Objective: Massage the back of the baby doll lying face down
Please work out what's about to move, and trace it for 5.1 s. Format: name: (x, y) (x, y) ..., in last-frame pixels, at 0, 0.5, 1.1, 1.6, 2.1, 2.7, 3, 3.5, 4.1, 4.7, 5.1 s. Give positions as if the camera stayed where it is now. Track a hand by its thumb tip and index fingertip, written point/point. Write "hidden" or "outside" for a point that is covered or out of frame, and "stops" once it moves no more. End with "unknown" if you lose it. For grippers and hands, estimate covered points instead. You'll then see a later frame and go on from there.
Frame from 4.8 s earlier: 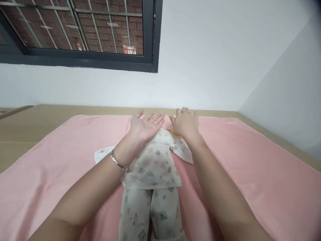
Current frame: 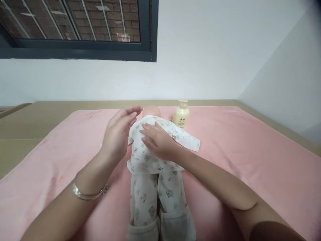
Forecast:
left hand: (136, 113)/(141, 108) (142, 127)/(144, 123) (142, 128)/(145, 124) (143, 128)/(146, 124) (144, 128)/(145, 119) (147, 130)/(149, 122) (148, 130)/(150, 123) (148, 131)/(149, 127) (147, 131)/(148, 131) (147, 128)/(146, 122) (147, 129)/(146, 123)
right hand: (141, 139)/(137, 134) (154, 129)/(162, 122) (150, 136)/(148, 126) (152, 132)/(153, 122) (154, 130)/(155, 122) (154, 131)/(158, 128) (153, 127)/(155, 123) (154, 128)/(156, 127) (152, 130)/(156, 121) stops

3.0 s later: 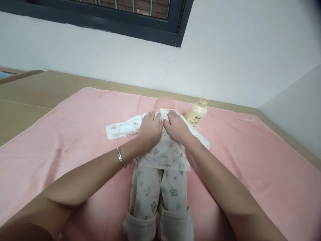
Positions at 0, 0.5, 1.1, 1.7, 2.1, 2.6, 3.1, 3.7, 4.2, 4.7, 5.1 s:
left hand: (159, 121)/(160, 115) (158, 122)/(159, 119) (157, 122)/(157, 122) (157, 119)/(156, 112) (158, 120)/(156, 114) (158, 119)/(155, 115) (158, 119)/(156, 113) (160, 121)/(161, 116) (160, 122)/(161, 118) (162, 124)/(160, 118) (156, 119)/(157, 117)
right hand: (165, 119)/(166, 115) (166, 120)/(166, 120) (163, 122)/(168, 114) (162, 121)/(166, 114) (163, 121)/(167, 112) (163, 125)/(163, 117) (165, 123)/(166, 118) (164, 122)/(167, 115) (168, 120)/(166, 114) (167, 121)/(168, 114) (164, 126)/(163, 118)

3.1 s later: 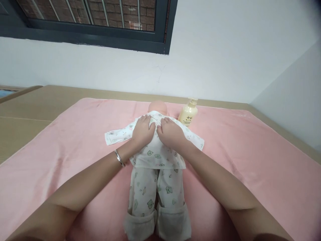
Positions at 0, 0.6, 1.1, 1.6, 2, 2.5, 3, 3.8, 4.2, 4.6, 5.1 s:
left hand: (152, 122)/(150, 117) (154, 124)/(155, 119) (154, 125)/(156, 121) (156, 127)/(155, 121) (151, 122)/(151, 120) (154, 126)/(153, 120) (153, 124)/(154, 124) (156, 127)/(156, 126) (155, 123)/(149, 120) (155, 124)/(148, 127) (155, 125)/(149, 127)
right hand: (158, 125)/(160, 121) (158, 124)/(161, 118) (161, 122)/(160, 117) (160, 123)/(162, 117) (157, 128)/(157, 121) (157, 125)/(159, 115) (158, 126)/(160, 121) (161, 121)/(161, 120) (160, 125)/(161, 130) (161, 122)/(163, 119) (160, 122)/(161, 124)

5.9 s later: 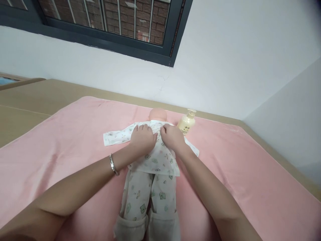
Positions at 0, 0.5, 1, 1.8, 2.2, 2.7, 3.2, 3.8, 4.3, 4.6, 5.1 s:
left hand: (156, 133)/(149, 132) (153, 129)/(148, 127) (155, 134)/(154, 125) (155, 133)/(151, 132) (155, 131)/(152, 124) (153, 130)/(155, 123) (151, 130)/(155, 125) (149, 128)/(153, 123) (152, 132)/(155, 127) (152, 129)/(152, 123) (152, 127)/(152, 122)
right hand: (163, 127)/(163, 132) (158, 130)/(160, 129) (158, 129)/(159, 128) (160, 129)/(161, 126) (161, 133)/(161, 138) (155, 135)/(159, 126) (158, 131)/(160, 128) (156, 129)/(160, 124) (155, 131)/(159, 123) (156, 134)/(158, 126) (156, 133)/(159, 127)

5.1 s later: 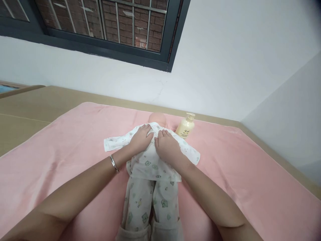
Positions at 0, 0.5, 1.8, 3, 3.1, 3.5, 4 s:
left hand: (152, 132)/(152, 127) (152, 132)/(153, 128) (150, 132)/(152, 126) (149, 133)/(151, 127) (149, 133)/(152, 128) (149, 132)/(151, 127) (153, 143)/(151, 127)
right hand: (156, 138)/(159, 131) (157, 135)/(159, 132) (156, 135)/(155, 126) (153, 139)/(153, 129) (153, 141)/(154, 129) (151, 141)/(154, 128) (181, 138)/(180, 114)

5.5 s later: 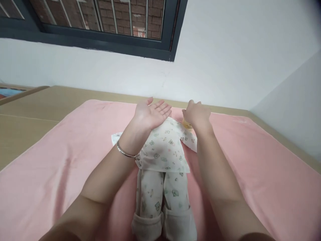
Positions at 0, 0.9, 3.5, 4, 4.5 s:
left hand: (154, 101)/(162, 102) (150, 97)/(163, 94) unknown

